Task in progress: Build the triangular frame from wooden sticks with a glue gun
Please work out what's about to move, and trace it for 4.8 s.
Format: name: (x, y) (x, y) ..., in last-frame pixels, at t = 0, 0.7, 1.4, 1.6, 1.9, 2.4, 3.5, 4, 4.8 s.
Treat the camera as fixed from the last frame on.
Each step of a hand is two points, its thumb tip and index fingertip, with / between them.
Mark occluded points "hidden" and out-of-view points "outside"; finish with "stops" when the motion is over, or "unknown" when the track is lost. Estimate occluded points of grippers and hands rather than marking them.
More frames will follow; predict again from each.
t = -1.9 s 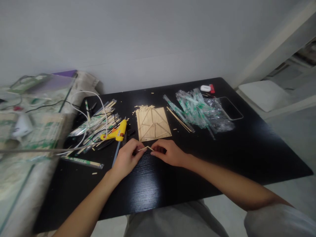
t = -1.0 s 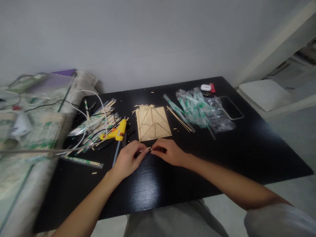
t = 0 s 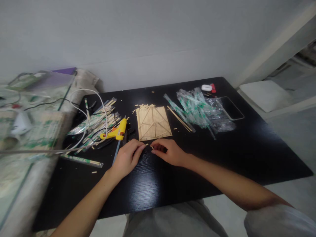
short wooden stick: (146, 145) (145, 147) (147, 150) (147, 152) (146, 151) (149, 154) (148, 153) (147, 151) (149, 153)
short wooden stick: (152, 147) (153, 147) (151, 160) stops
left hand: (143, 147)/(146, 148) (146, 149)/(147, 147) (149, 153)/(149, 152) (149, 153)/(148, 153) (148, 152)/(147, 153) (150, 156)/(150, 155) (148, 155)/(148, 155) stops
right hand: (152, 152)/(151, 148) (153, 152)/(149, 146) (152, 151)/(151, 151) (152, 151)/(152, 151) (151, 151)/(152, 152) (151, 153)/(154, 156) (153, 153)/(155, 157) (154, 152)/(156, 155) (152, 153)/(152, 155)

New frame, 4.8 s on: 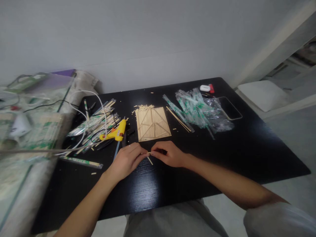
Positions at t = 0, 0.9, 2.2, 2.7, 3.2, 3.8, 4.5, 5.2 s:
short wooden stick: (148, 153) (149, 155) (148, 153) (143, 149) (145, 150) (146, 150) (147, 151) (151, 154)
left hand: (146, 155)/(147, 155) (148, 156)/(148, 156) (146, 155)/(146, 154) (142, 151)/(141, 151) (145, 153)/(145, 153) (145, 153)/(145, 153) (146, 153)/(145, 154) (149, 156)/(147, 157)
right hand: (151, 154)/(152, 155) (151, 155)/(152, 156) (151, 154)/(152, 155) (152, 151)/(154, 153) (150, 153)/(152, 153) (151, 150)/(156, 154) (161, 144)/(164, 148) (156, 124)/(155, 119)

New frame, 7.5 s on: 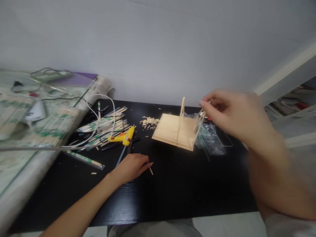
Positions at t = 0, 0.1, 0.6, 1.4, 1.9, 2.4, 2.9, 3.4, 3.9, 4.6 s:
wooden base with triangular stick frames: (175, 130) (174, 129) (179, 148) (167, 149) (167, 146) stops
left hand: (151, 164)/(146, 166) (151, 164)/(145, 166) (151, 164)/(145, 166) (148, 162)/(143, 167) (149, 160)/(144, 162) (148, 165)/(147, 167) (146, 163)/(145, 167) stops
right hand: (201, 102)/(203, 107) (206, 103)/(204, 108) (197, 115)/(190, 113) (170, 118)/(166, 118) (177, 122)/(176, 121) (165, 156)/(165, 156) (177, 135)/(174, 132) (179, 100)/(166, 117) (179, 114)/(176, 114) (170, 124)/(170, 120)

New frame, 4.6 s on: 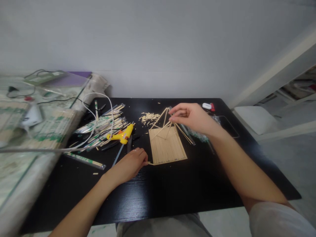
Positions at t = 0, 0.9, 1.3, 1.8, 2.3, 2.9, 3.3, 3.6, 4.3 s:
right hand: (168, 119)/(169, 115) (188, 101)/(187, 99) (194, 116)/(188, 115) (166, 137)/(166, 127) (164, 134)/(163, 135) (164, 149)/(161, 151) (168, 146)/(164, 145) (168, 150)/(162, 149) (161, 136)/(161, 130)

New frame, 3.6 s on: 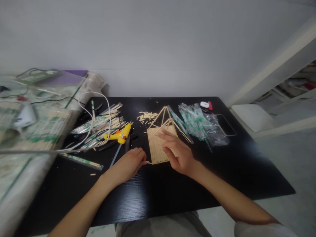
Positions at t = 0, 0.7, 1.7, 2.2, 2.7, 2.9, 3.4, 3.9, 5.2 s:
right hand: (166, 150)/(160, 149) (159, 135)/(159, 129) (168, 138)/(169, 144) (179, 129)/(178, 136) (171, 118)/(167, 125) (173, 111)/(162, 123) (175, 109)/(158, 118) (171, 111)/(156, 117) (190, 100)/(180, 105)

